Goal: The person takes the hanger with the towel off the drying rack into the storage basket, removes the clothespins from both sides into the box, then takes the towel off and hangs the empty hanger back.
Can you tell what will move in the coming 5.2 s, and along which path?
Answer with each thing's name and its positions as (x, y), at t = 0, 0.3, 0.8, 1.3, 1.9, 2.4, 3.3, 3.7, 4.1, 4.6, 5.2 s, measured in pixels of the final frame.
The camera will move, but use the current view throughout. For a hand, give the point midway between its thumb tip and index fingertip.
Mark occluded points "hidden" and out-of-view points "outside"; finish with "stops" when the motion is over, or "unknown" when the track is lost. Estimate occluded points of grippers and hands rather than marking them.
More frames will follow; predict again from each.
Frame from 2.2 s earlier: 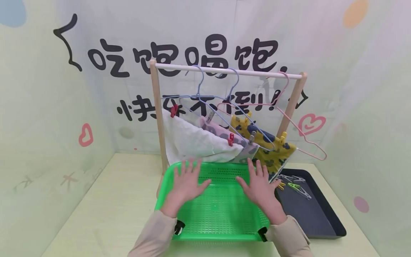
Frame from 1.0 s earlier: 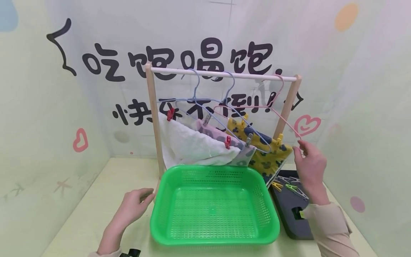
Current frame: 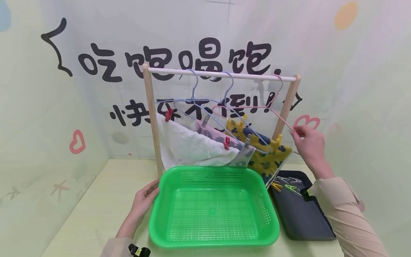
pink wire hanger: (269, 110) (268, 110) (273, 105) (300, 102) (333, 105) (354, 108) (368, 107) (350, 104) (321, 104) (279, 108) (241, 124)
yellow towel with blue pattern: (265, 153) (264, 153) (269, 152) (285, 158) (302, 165) (311, 167) (317, 169) (302, 167) (282, 167) (250, 171) (222, 185)
yellow clothespin: (278, 141) (277, 141) (284, 139) (310, 141) (339, 150) (358, 155) (369, 157) (353, 153) (328, 150) (289, 150) (258, 163)
yellow clothespin: (243, 121) (243, 121) (248, 119) (266, 120) (287, 122) (304, 125) (309, 127) (294, 127) (271, 129) (237, 135) (205, 152)
right hand: (286, 130) (284, 132) (292, 126) (319, 127) (356, 136) (379, 142) (391, 141) (371, 137) (341, 131) (299, 131) (263, 146)

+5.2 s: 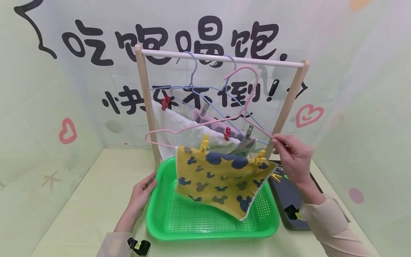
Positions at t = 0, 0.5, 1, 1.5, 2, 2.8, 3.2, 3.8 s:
pink wire hanger: (243, 116) (225, 138) (218, 155) (215, 168) (212, 173) stops
yellow towel with blue pattern: (222, 180) (211, 192) (210, 203) (212, 204) (211, 206) stops
yellow clothespin: (260, 158) (248, 175) (245, 189) (244, 199) (242, 200) (243, 203) (249, 188) (284, 174)
yellow clothespin: (204, 145) (196, 167) (194, 186) (193, 199) (190, 202) (188, 205) stops
left hand: (151, 175) (145, 171) (142, 183) (145, 198) stops
right hand: (266, 140) (249, 157) (242, 170) (238, 181) (236, 185) (233, 199) (244, 183) (278, 170)

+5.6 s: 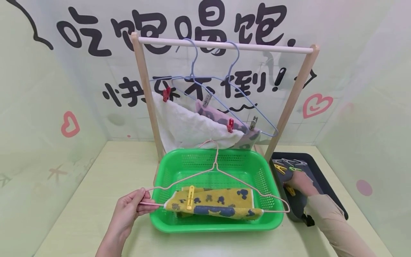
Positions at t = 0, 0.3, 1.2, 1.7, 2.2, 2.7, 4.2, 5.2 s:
pink wire hanger: (215, 169) (215, 169) (215, 168) (216, 166) (216, 166) hidden (204, 158) (202, 155)
yellow clothespin: (191, 198) (191, 197) (191, 196) (192, 196) (192, 197) (194, 197) (294, 200) (294, 204)

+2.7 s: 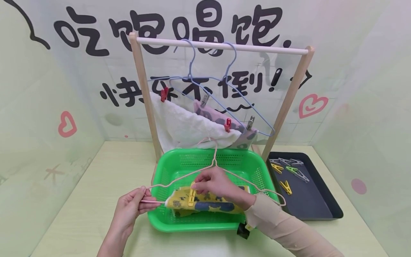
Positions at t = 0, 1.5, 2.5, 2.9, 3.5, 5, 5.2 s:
pink wire hanger: hidden (201, 157) (200, 155) (201, 152) (196, 149) (188, 142) (189, 142)
yellow towel with blue pattern: hidden (210, 198) (211, 195) (211, 193) (210, 190) (217, 186) (217, 188)
yellow clothespin: (192, 196) (290, 198) (289, 203) stops
right hand: (187, 185) (284, 192) (281, 192) (253, 178) (239, 180) (239, 184) (240, 188)

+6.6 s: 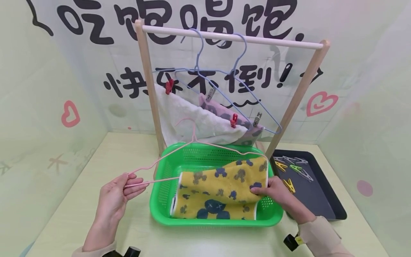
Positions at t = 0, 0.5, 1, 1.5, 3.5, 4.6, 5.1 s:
pink wire hanger: (195, 143) (190, 137) (196, 147) (209, 154) (338, 109) (305, 88) (302, 84)
yellow towel with blue pattern: (221, 191) (219, 198) stops
left hand: (128, 172) (124, 173) (127, 177) (136, 180) (155, 160) stops
right hand: (245, 188) (243, 196) (262, 167) (258, 177) (396, 167) (340, 135) (331, 126)

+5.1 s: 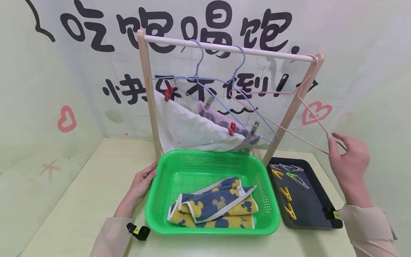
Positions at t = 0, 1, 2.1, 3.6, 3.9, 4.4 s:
blue wire hanger: (231, 83) (230, 84) (278, 76) (336, 95) (301, 93) (243, 112)
pink towel with grey letters: (227, 123) (226, 124) (272, 138) (292, 162) (267, 162) (229, 177)
grey clothespin: (209, 103) (207, 103) (246, 99) (273, 122) (247, 123) (205, 141)
grey clothespin: (254, 128) (254, 129) (307, 128) (354, 154) (326, 150) (280, 153)
right hand: (325, 135) (253, 115) (307, 111) (362, 135) (332, 131) (279, 138)

